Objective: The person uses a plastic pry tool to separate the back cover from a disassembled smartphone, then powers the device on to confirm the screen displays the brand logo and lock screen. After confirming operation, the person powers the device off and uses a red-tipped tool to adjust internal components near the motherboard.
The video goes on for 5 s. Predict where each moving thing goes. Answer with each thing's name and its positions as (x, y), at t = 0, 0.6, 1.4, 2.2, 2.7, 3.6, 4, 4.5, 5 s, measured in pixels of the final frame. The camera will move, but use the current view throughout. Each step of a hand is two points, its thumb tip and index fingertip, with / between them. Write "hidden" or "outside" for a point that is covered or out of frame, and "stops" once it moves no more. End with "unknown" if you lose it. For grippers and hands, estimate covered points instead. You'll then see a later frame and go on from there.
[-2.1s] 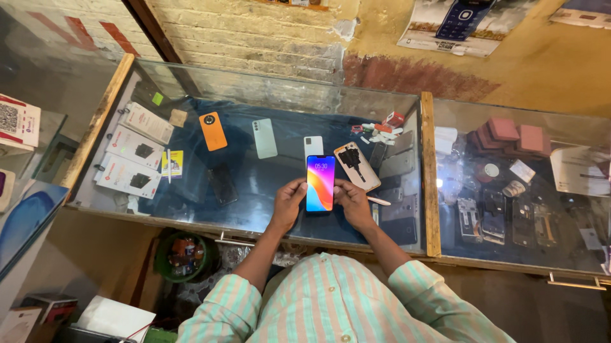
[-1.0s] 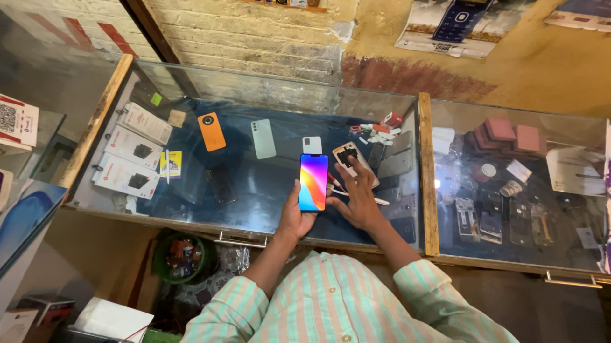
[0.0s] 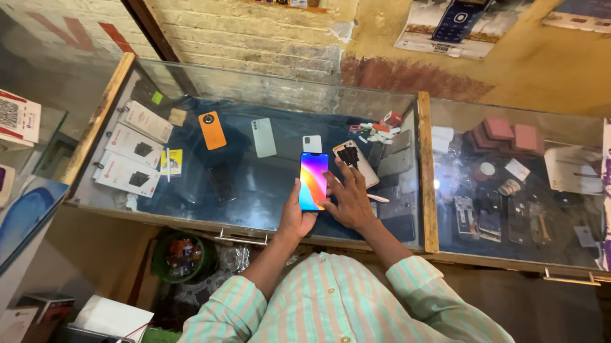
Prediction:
left hand: (295, 176)/(317, 173) (297, 175)/(319, 171) (302, 176)/(326, 174) (324, 195)/(321, 172) (324, 195)/(318, 173) (323, 192)/(301, 170) (328, 192)/(306, 174) (300, 179)/(311, 168) (317, 188)/(314, 163)
right hand: (320, 204)/(325, 173) (325, 185)/(336, 150) (334, 160)/(326, 144) (339, 194)/(355, 152) (332, 200)/(348, 158) (351, 167)/(346, 166) (347, 167)/(341, 159) (340, 177)/(339, 165) (323, 203)/(319, 185)

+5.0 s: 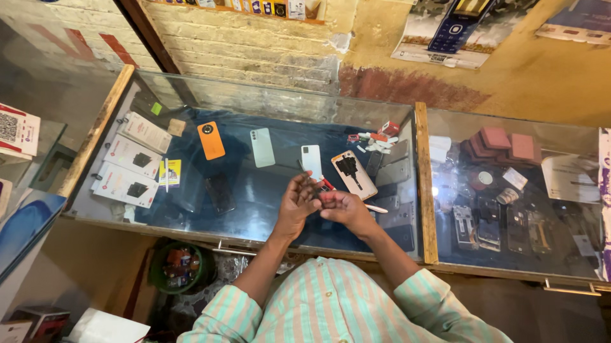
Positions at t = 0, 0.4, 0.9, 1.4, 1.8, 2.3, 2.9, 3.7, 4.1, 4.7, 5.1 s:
smartphone with its back removed: (309, 189) (314, 194) (300, 198) (309, 201) (310, 202) (312, 203) (323, 207) (329, 215) stops
small metal bracket: hidden hidden (360, 179) (361, 178) (362, 177) (363, 175) (361, 183) (345, 192) (344, 193) stops
left hand: (315, 199)/(312, 172) (272, 177)/(320, 170) (265, 177)/(308, 174) (280, 179)/(319, 179) (283, 179)/(321, 179) (286, 176)/(325, 180) (302, 174)/(340, 185) (312, 179)/(345, 195) (321, 184)/(344, 193) (321, 184)/(343, 196) (321, 184)/(343, 198)
right hand: (322, 213)/(317, 195) (345, 194)/(307, 211) (358, 181)/(362, 177) (349, 177)/(358, 174) (351, 174)/(357, 175) (361, 170)/(363, 172) (360, 175)/(359, 180) (344, 184)/(349, 186) (344, 186)/(349, 188) (344, 183)/(348, 183) (340, 187)/(339, 189)

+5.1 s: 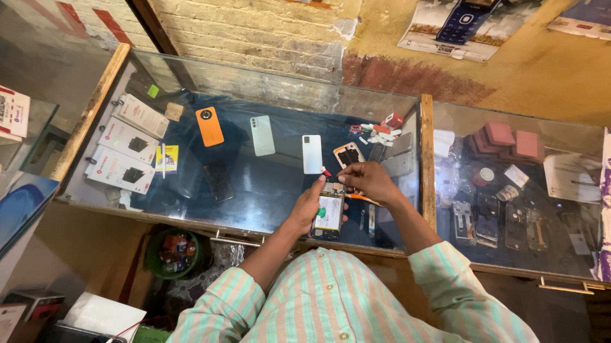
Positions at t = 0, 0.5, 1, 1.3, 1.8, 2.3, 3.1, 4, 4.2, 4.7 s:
smartphone with its back removed: (328, 211) (328, 211) (326, 211) (326, 211) (327, 211) (328, 212) (315, 208) stops
red-handled screwdriver: (327, 173) (327, 173) (327, 173) (327, 173) (327, 173) (327, 173) (331, 176) (341, 160) (327, 164) (318, 165)
left hand: (322, 176)/(343, 190) (324, 178)/(336, 190) (323, 178)/(337, 190) (324, 177)/(339, 188) (323, 179)/(335, 188) (330, 184)/(334, 191) (319, 180)/(316, 175) (321, 180)/(320, 175) stops
right hand: (340, 179)/(339, 180) (339, 178)/(339, 180) (342, 175)/(338, 178) (342, 176)/(338, 178) (344, 175)/(338, 178) (338, 181)/(337, 180) (333, 183)/(333, 175) (341, 168)/(351, 144) (332, 174)/(338, 151) (326, 176)/(329, 151)

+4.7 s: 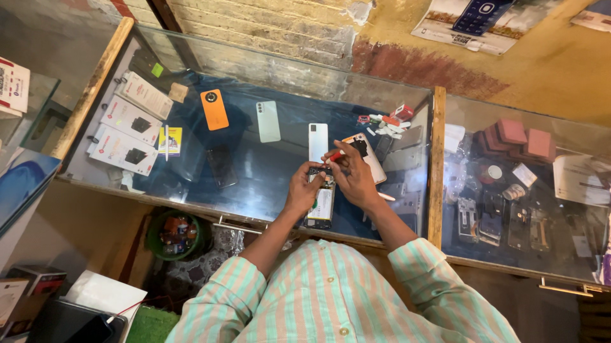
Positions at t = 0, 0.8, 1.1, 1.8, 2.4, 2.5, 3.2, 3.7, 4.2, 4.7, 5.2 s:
red-handled screwdriver: (333, 158) (322, 164) (319, 166) (320, 162) (319, 165) (318, 162) (323, 163) (333, 159) (343, 161) (340, 161) (330, 163)
left hand: (327, 170)/(326, 164) (325, 172)/(325, 168) (325, 171)/(325, 169) (323, 171)/(324, 169) (324, 172)/(324, 168) (323, 172)/(324, 167) (322, 171)/(323, 169) (324, 170)/(324, 167) (316, 170)/(324, 166) stops
right hand: (331, 166)/(336, 141) (320, 170)/(317, 152) (318, 171)/(314, 154) (318, 167)/(313, 152) (316, 168)/(315, 154) (316, 169)/(312, 153) (319, 168)/(316, 151) (331, 165)/(335, 141) (338, 166)/(342, 141) (337, 167)/(344, 142) (327, 169)/(333, 145)

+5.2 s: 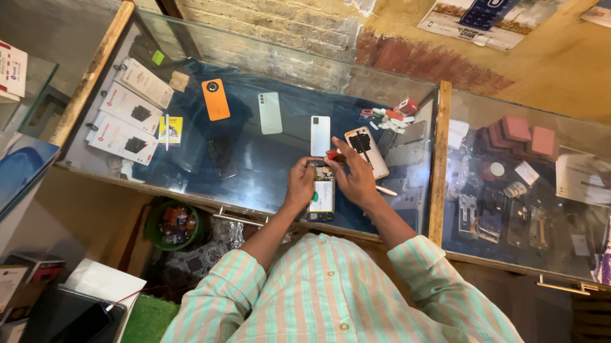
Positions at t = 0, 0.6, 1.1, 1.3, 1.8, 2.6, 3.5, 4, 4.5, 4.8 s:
red-handled screwdriver: (332, 156) (324, 158) (320, 159) (318, 155) (320, 158) (321, 158) (315, 162) (346, 150) (344, 153) (342, 155)
right hand: (329, 162)/(335, 138) (322, 161)/(319, 146) (316, 161)/(315, 147) (321, 160)/(313, 145) (316, 162)/(315, 147) (317, 165)/(317, 147) (317, 168)/(315, 155) (346, 154)/(354, 134) (342, 156)/(349, 137) (338, 158)/(347, 139)

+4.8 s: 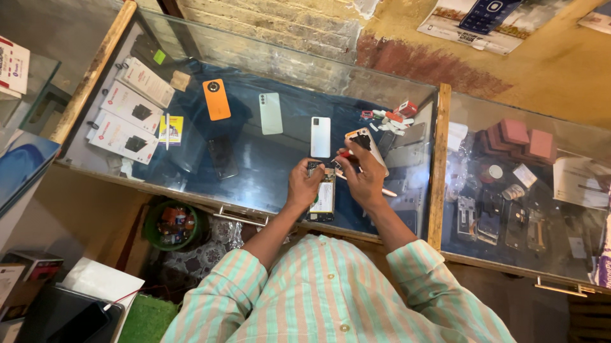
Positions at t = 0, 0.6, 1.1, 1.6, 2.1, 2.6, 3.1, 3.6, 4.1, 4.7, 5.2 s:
right hand: (339, 159)/(347, 140) (330, 155)/(333, 139) (329, 156)/(327, 138) (329, 155)/(325, 141) (327, 157)/(329, 141) (329, 159)/(327, 143) (348, 153)/(354, 133) (347, 156)/(352, 135) (347, 155)/(354, 136) (333, 157)/(331, 136) (333, 155)/(330, 141)

